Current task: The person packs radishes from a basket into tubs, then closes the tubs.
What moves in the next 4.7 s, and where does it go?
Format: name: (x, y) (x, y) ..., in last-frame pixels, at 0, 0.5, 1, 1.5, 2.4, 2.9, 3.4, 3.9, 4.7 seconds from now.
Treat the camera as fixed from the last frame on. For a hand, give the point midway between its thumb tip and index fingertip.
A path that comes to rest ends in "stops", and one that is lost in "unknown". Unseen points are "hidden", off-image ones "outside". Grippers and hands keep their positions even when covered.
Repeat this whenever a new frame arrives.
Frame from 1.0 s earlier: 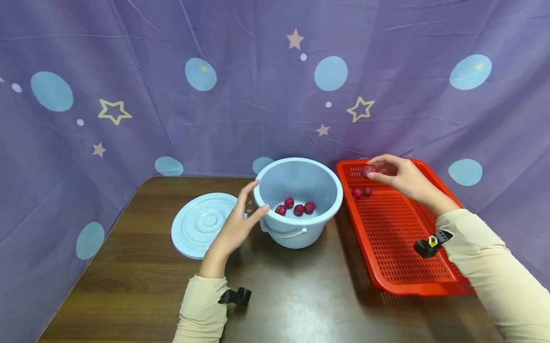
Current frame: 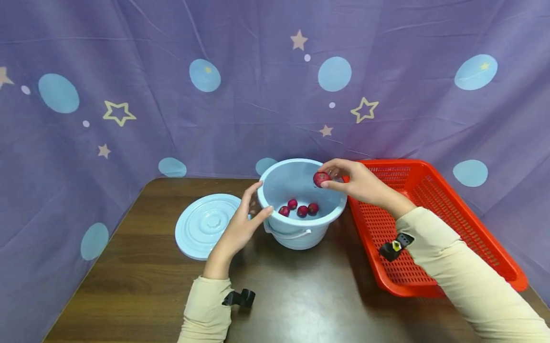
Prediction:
red radish: (321, 179) (310, 193) hidden hidden hidden hidden hidden hidden hidden
red radish: (371, 193) (371, 193) (371, 193) (371, 193) (371, 193) (370, 192) (373, 190) (375, 179) (366, 172)
right hand: (313, 180) (301, 195) (314, 179) (347, 171) (369, 190) (364, 193) (367, 190) (367, 180) (358, 171)

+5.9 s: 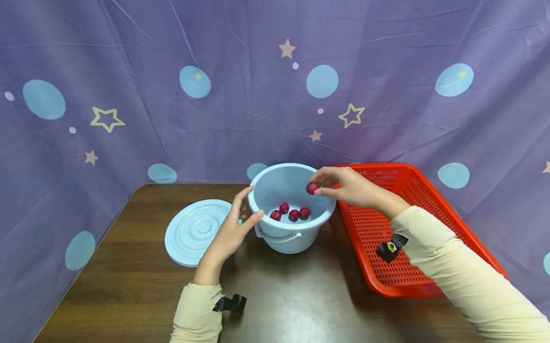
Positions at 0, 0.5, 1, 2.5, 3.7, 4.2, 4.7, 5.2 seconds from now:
red radish: (350, 197) (350, 197) (350, 197) (353, 197) (347, 174) (325, 175) (302, 182) (292, 200)
right hand: (306, 190) (320, 180) (341, 182) (347, 197) (338, 174) (318, 176) (295, 185) (284, 203)

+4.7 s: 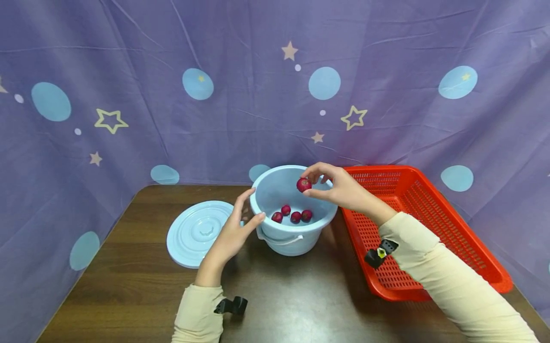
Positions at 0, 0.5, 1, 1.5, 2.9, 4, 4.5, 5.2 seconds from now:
red radish: (304, 185) (294, 202) hidden hidden hidden hidden hidden hidden
red radish: hidden hidden hidden hidden (354, 201) (356, 187) (349, 187) (327, 197)
right hand: (297, 187) (286, 205) (298, 196) (328, 185) (341, 207) (346, 188) (340, 189) (321, 199)

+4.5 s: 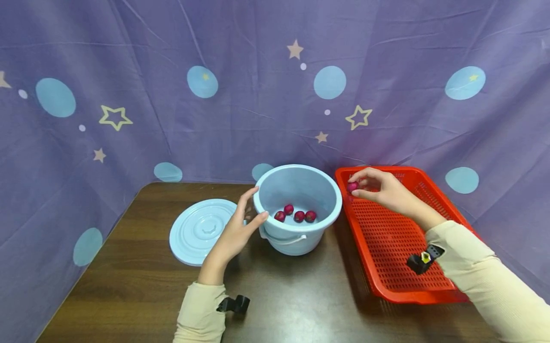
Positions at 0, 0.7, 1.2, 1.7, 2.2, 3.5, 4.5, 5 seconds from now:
red radish: (353, 187) (331, 197) (314, 221) stops
red radish: hidden hidden hidden (350, 200) hidden (354, 198) (356, 190) (350, 187)
right hand: (344, 189) (325, 198) (327, 193) (342, 189) (348, 188) (343, 201) (347, 191) (341, 188)

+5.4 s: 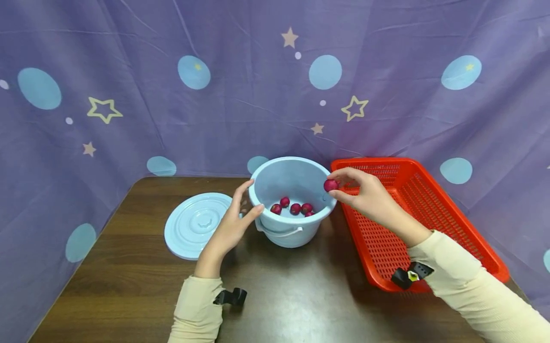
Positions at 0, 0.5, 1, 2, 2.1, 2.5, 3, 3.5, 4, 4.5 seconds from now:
red radish: (331, 186) (319, 194) hidden hidden hidden hidden hidden hidden hidden hidden
left hand: (251, 193) (251, 193) (251, 192) (203, 210) (199, 213) (185, 220) (169, 223) (167, 226) (165, 232) (152, 229)
right hand: (323, 186) (311, 195) (313, 198) (230, 228) (224, 230) (218, 233) (222, 229) (225, 228) (222, 232) (217, 231)

